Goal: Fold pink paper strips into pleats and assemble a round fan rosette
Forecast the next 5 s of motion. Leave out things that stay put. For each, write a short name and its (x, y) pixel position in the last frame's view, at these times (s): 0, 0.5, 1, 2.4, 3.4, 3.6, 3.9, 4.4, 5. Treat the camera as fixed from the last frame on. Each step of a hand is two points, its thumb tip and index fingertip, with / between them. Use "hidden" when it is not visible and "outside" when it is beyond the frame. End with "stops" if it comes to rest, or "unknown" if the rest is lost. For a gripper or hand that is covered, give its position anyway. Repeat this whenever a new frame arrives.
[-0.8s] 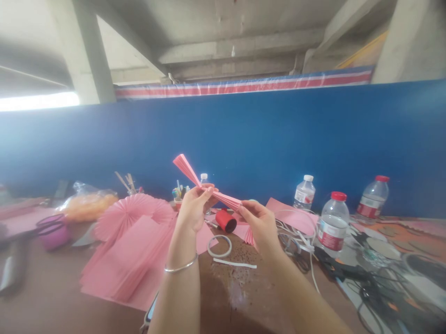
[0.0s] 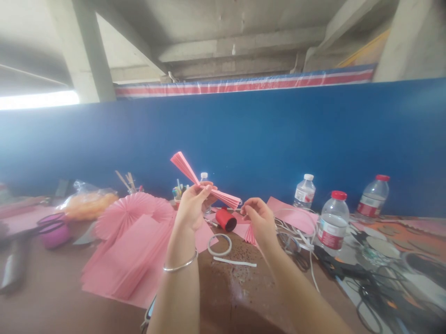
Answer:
large pleated pink paper fan: (206, 187) (211, 194) (211, 193) (208, 188) (229, 198) (231, 198) (248, 194) (251, 193) (240, 211)
left hand: (211, 187)/(211, 186) (215, 191)/(216, 190) (216, 192)/(217, 191) (216, 191)/(216, 188) (234, 203)/(233, 191) (236, 205)/(234, 192) (234, 193)/(234, 189) (252, 208)/(258, 203) (240, 194)/(240, 194)
right hand: (247, 205)/(245, 205) (244, 213)/(244, 208) (245, 211)/(243, 207) (248, 208)/(246, 201) (240, 211)/(236, 218) (236, 214)/(233, 219) (249, 204)/(244, 206) (255, 197)/(248, 205) (245, 207)/(247, 201)

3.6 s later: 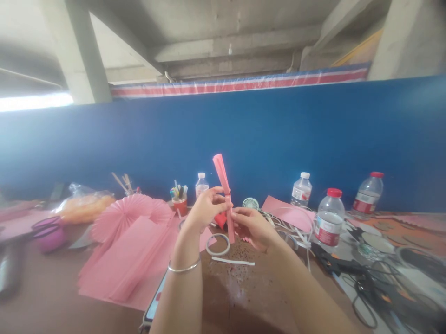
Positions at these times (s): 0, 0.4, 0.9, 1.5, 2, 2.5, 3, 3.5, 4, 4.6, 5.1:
large pleated pink paper fan: (227, 198) (244, 194) (247, 192) (236, 210) (248, 214) (245, 210) (248, 207) (248, 209) (242, 211) (250, 208) (246, 210)
left hand: (232, 205)/(230, 192) (230, 193)/(230, 188) (247, 207)/(253, 202) (236, 193)/(236, 193) (223, 188)/(234, 185) (239, 199)/(240, 190) (239, 193)/(237, 181) (235, 194)/(237, 190) (241, 196)/(237, 196) (218, 183)/(227, 188) (235, 191)/(242, 197)
right hand: (232, 214)/(230, 218) (245, 204)/(240, 206) (251, 197)/(244, 204) (241, 206)/(243, 201) (244, 207)/(248, 212) (244, 204)/(244, 211) (247, 203)/(248, 207) (248, 200)/(249, 208) (241, 205)/(241, 213) (252, 205)/(254, 210) (243, 204)/(245, 212)

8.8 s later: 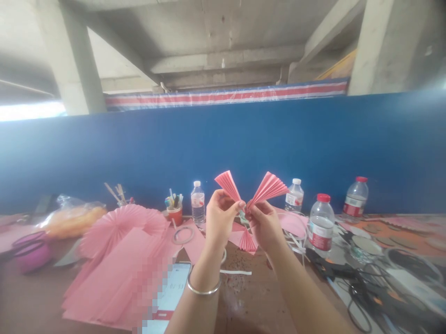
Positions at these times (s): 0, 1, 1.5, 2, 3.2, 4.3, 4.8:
large pleated pink paper fan: (251, 199) (249, 194) (248, 188) (249, 186) (250, 187) (256, 201) (272, 211)
left hand: (243, 202)/(233, 197) (245, 205)/(238, 195) (245, 206)/(239, 196) (246, 207)/(240, 197) (246, 207)/(241, 198) (251, 211)/(251, 210) (260, 220)/(262, 219)
right hand: (252, 207)/(253, 206) (252, 204)/(250, 203) (249, 204)/(247, 204) (250, 204)/(248, 204) (248, 205)/(248, 204) (253, 202)/(251, 208) (299, 193)/(281, 209)

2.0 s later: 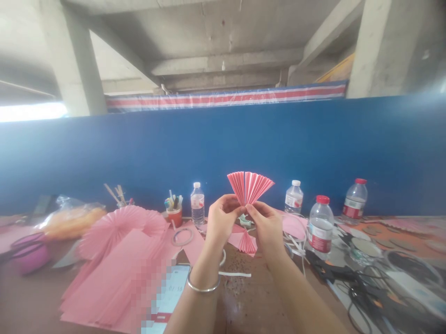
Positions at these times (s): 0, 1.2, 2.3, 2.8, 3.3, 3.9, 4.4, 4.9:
large pleated pink paper fan: (249, 187) (249, 188) (256, 202) (271, 214) (295, 217) (294, 229) (285, 219) (263, 195)
small pleated pink paper fan: (247, 243) (247, 243) (247, 243) (247, 243) (247, 243) (247, 241) (242, 229) (234, 209)
left hand: (246, 208)/(240, 198) (246, 208)/(240, 199) (251, 213)/(251, 211) (260, 221)/(262, 220) (284, 245)/(289, 248) (259, 246)/(256, 241) unknown
right hand: (249, 206)/(248, 205) (248, 206)/(247, 205) (252, 203)/(250, 209) (298, 195)/(280, 210) (318, 191)/(296, 206) (347, 193)/(326, 215) (275, 200)/(278, 206) (260, 202)/(257, 205)

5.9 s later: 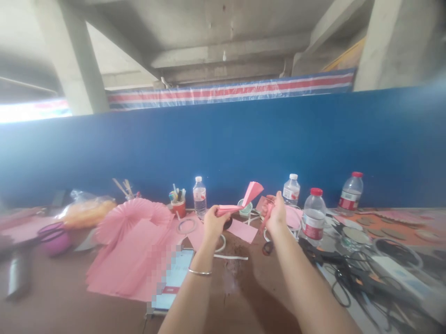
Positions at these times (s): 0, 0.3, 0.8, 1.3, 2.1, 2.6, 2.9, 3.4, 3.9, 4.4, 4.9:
large pleated pink paper fan: (266, 208) (256, 249) (240, 276) stops
small pleated pink paper fan: (240, 206) (237, 256) stops
white tape roll: (218, 243) (218, 243) (216, 244) (230, 231) (236, 239) (235, 243) (236, 243) (234, 244) (231, 247) (224, 235) (226, 239)
strip of white tape: hidden hidden hidden hidden hidden hidden hidden hidden (258, 233) (249, 224) (241, 231)
left hand: (229, 215)/(226, 211) (241, 246)/(238, 248) (216, 252)/(219, 250) (232, 239)/(234, 239) (242, 250)/(244, 241) (243, 248)/(244, 236) (243, 248)/(242, 239) (238, 247)/(238, 252) (234, 243)/(235, 248) (229, 239)/(232, 240) (231, 240)/(233, 242)
right hand: (276, 193)/(268, 198) (258, 215)/(258, 228) (250, 243)/(249, 233) (246, 245)/(240, 239) (249, 243)/(248, 241) (253, 241)/(254, 240) (250, 242)/(251, 233) (252, 240)/(253, 232) (280, 224)/(283, 222) (266, 232)/(265, 219) (246, 233)/(244, 220)

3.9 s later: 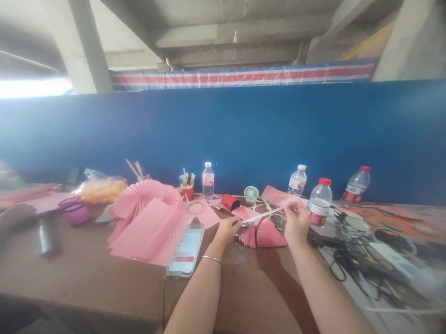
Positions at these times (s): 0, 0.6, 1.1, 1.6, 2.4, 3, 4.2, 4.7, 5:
small pleated pink paper fan: (248, 237) (248, 237) (248, 237) (248, 237) (248, 237) (248, 237) (238, 247) stops
white tape roll: (238, 225) (233, 214) (235, 217) (228, 219) (222, 210) (217, 218) stops
strip of white tape: (265, 214) (258, 206) (249, 212) (248, 213) (264, 201) (249, 208) (235, 215) stops
left hand: (241, 223)/(242, 227) (237, 218)/(239, 220) (240, 219)/(241, 221) (235, 216)/(236, 219) (224, 212)/(226, 215) (225, 215)/(223, 210) (229, 207)/(231, 213) unknown
right hand: (287, 207)/(290, 205) (274, 213)/(274, 202) (253, 214)/(252, 202) (252, 212)/(248, 214) (263, 212)/(264, 204) (251, 217)/(248, 210) (240, 215)/(234, 217) (237, 217)/(232, 220) (237, 217)/(233, 220)

